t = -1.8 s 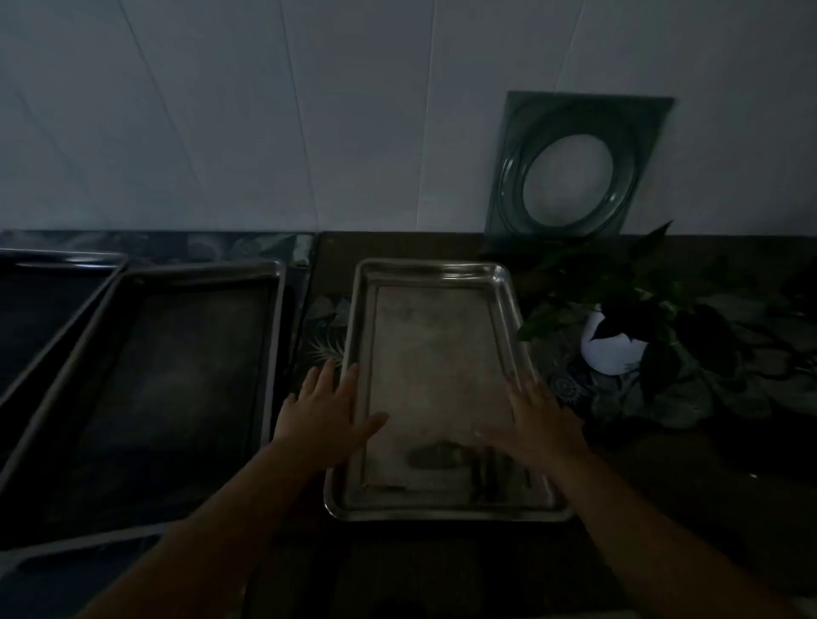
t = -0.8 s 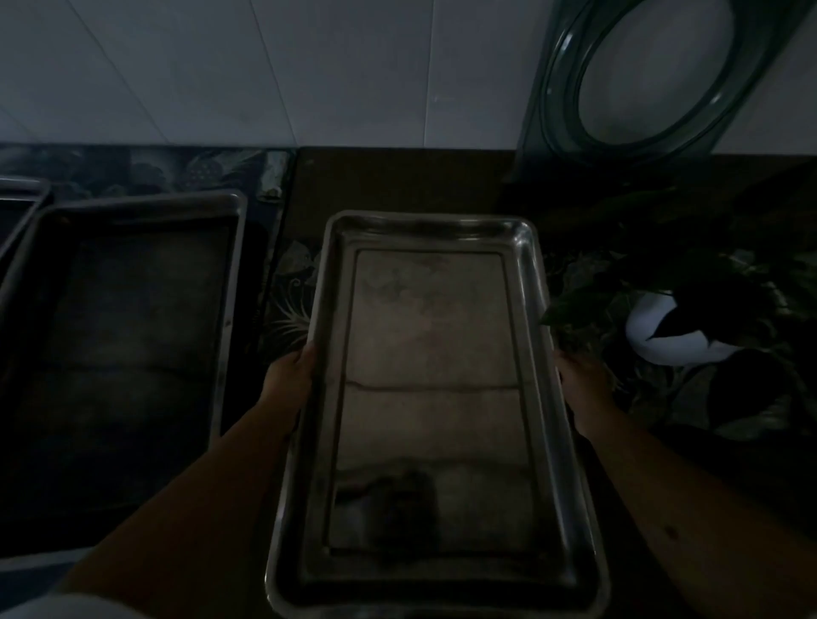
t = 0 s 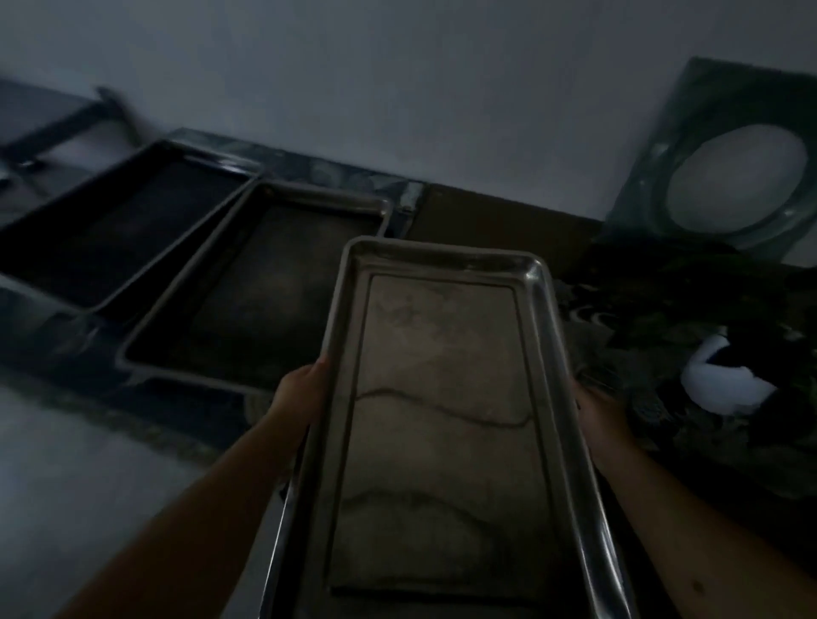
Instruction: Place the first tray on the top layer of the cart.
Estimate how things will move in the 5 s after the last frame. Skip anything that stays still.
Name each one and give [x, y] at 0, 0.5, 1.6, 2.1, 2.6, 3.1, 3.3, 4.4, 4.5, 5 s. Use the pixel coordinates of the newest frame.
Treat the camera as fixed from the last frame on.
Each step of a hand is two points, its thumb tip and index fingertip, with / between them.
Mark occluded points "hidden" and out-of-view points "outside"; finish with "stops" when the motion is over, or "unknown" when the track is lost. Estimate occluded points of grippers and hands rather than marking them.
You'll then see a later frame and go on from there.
shiny shallow steel tray: [440, 415] [205, 600] outside outside outside outside outside outside outside outside
left hand: [332, 357]/[340, 382] outside outside outside outside outside outside outside outside outside
right hand: [565, 377]/[557, 396] [292, 415]/[304, 438] outside outside outside outside outside outside outside outside

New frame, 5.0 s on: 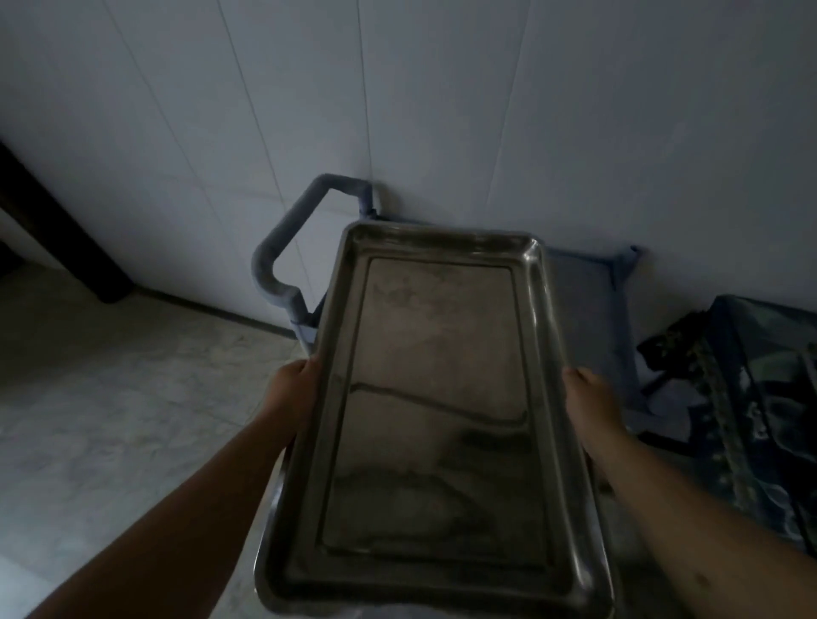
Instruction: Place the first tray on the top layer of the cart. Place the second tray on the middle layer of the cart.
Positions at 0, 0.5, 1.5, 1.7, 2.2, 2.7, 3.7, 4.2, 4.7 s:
shiny shallow steel tray: [440, 393] [431, 365] [431, 340] [431, 332] [446, 330] [448, 308] [479, 273] stops
left hand: [319, 354]/[328, 381] [339, 327]/[349, 355] [363, 379]/[370, 390] [367, 403]/[375, 401] [430, 410]/[438, 403] [513, 373]/[514, 378] [480, 366]/[458, 364] [371, 459]/[364, 380] outside/[667, 605]
right hand: [565, 368]/[560, 392] [521, 282]/[521, 297] [531, 438]/[556, 446] [497, 455]/[484, 458] [567, 420]/[558, 425] [623, 353]/[609, 356] [553, 352]/[587, 335] [415, 490]/[478, 437] outside

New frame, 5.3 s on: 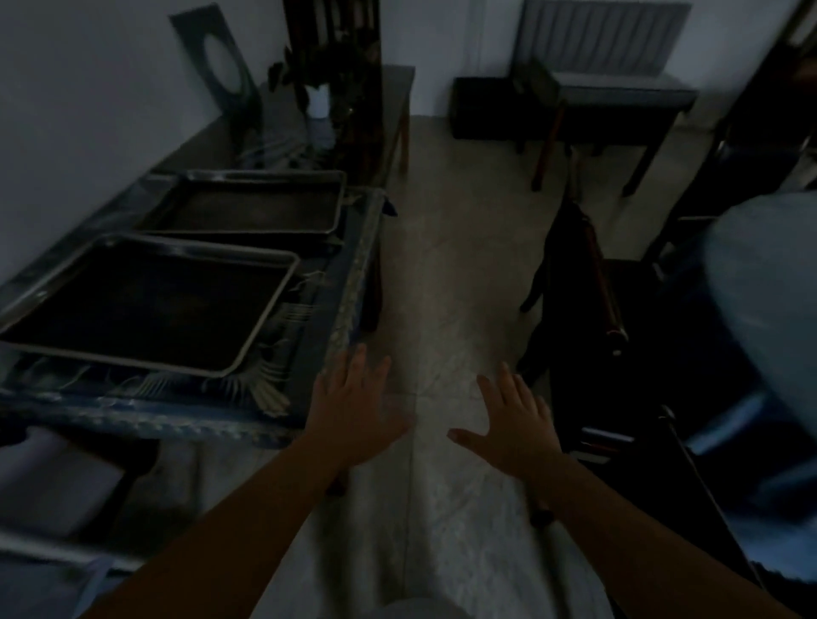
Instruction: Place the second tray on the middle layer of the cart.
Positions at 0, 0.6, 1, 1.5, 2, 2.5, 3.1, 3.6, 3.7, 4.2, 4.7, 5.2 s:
dark deep metal tray: [249, 207] [249, 207] [249, 207] [249, 207] [249, 207] [257, 207] [291, 208] [299, 215] [298, 224] [305, 245] [307, 228] [331, 232]
left hand: [415, 413]/[382, 353] [436, 275]/[415, 251] [449, 206]/[427, 200] [438, 172]/[414, 165] [349, 195]/[321, 201] [336, 213]/[334, 227] [364, 219]/[362, 232] [343, 205]/[327, 217] [321, 209]/[298, 220] [265, 226]/[275, 241] [269, 198]/[280, 199] [313, 203]/[307, 216]
right hand: [448, 428]/[484, 368] [458, 288]/[485, 268] [469, 230]/[489, 220] [458, 187]/[463, 176] [357, 178]/[344, 172] [341, 191]/[342, 186] [376, 196]/[376, 194] [351, 177]/[352, 181] [335, 172]/[333, 174] [299, 171]/[303, 182] [302, 146]/[305, 153] [325, 138]/[327, 143]

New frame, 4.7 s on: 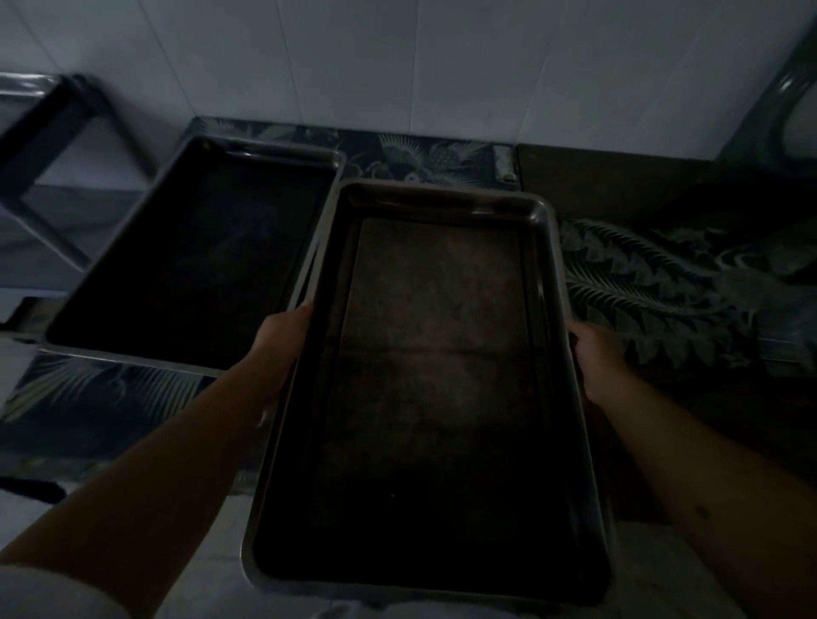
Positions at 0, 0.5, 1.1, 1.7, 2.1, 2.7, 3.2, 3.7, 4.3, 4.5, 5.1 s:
dark deep metal tray: [437, 370] [411, 419] [175, 577] outside outside outside outside outside outside outside outside
left hand: [316, 305]/[322, 323] [246, 391]/[250, 384] outside outside outside outside outside outside outside outside outside
right hand: [555, 319]/[546, 328] [550, 366]/[535, 375] [210, 413]/[209, 433] outside outside outside outside outside outside outside outside

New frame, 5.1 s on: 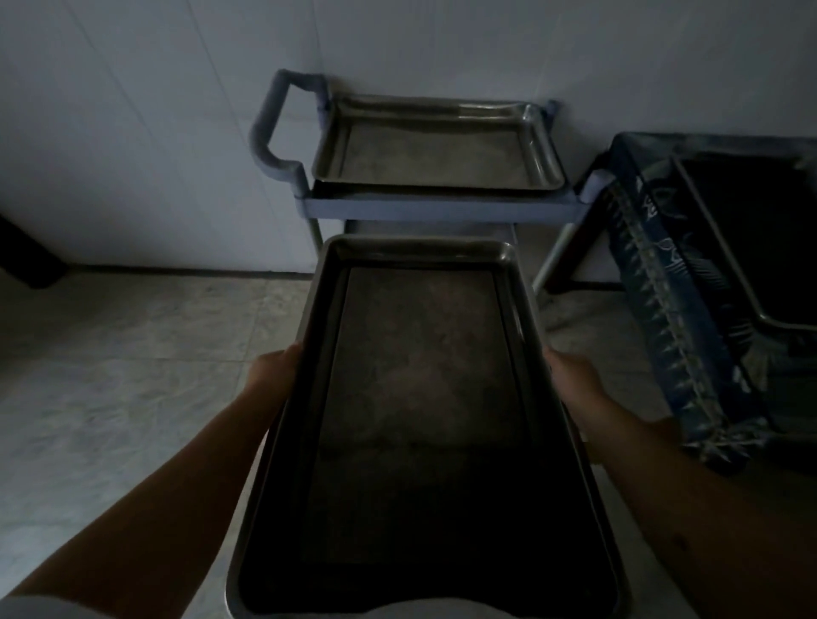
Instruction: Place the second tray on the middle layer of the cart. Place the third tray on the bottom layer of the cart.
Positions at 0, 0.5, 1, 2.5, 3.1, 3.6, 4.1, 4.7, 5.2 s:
dark deep metal tray: [424, 408] [444, 338] [425, 312] [414, 276] [420, 265] [415, 254] stops
left hand: [304, 346]/[306, 359] [369, 280]/[371, 304] [360, 277]/[363, 288] [401, 316]/[409, 318] [430, 312]/[437, 314] [449, 285]/[451, 288] [404, 286]/[399, 284] [409, 281]/[402, 271] [432, 271]/[411, 244]
right hand: [543, 345]/[536, 366] [517, 280]/[517, 299] [478, 275]/[479, 281] [519, 295]/[516, 302] [491, 322]/[484, 323] [487, 286]/[500, 282] [470, 288]/[475, 289] [470, 283]/[479, 273] [442, 285]/[469, 263]

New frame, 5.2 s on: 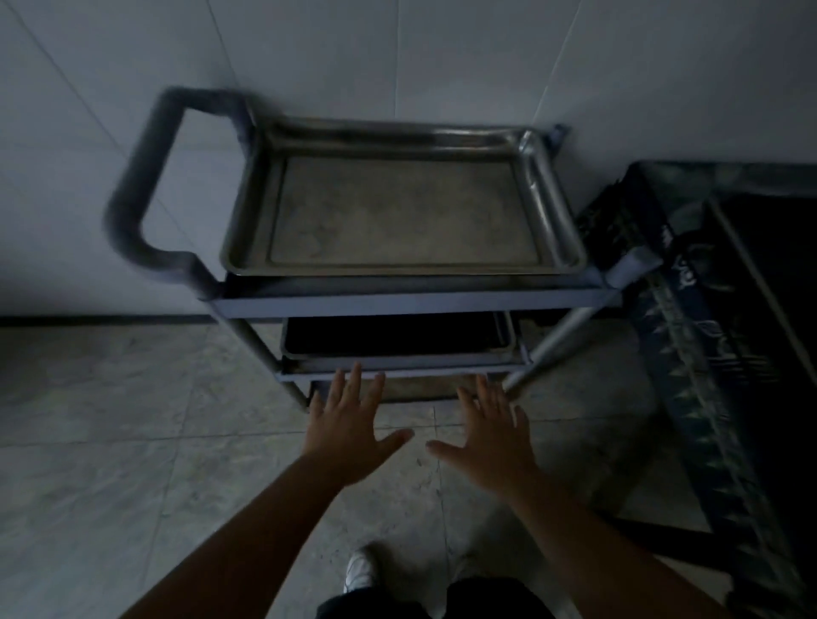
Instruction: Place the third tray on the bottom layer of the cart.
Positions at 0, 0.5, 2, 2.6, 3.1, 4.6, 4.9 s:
dark deep metal tray: [779, 281] [779, 281] [779, 281] [779, 281] outside outside outside
left hand: [411, 428]/[377, 368] [513, 445]/[488, 338] outside outside outside outside outside
right hand: [427, 440]/[462, 383] [560, 491]/[633, 421] outside outside outside outside outside

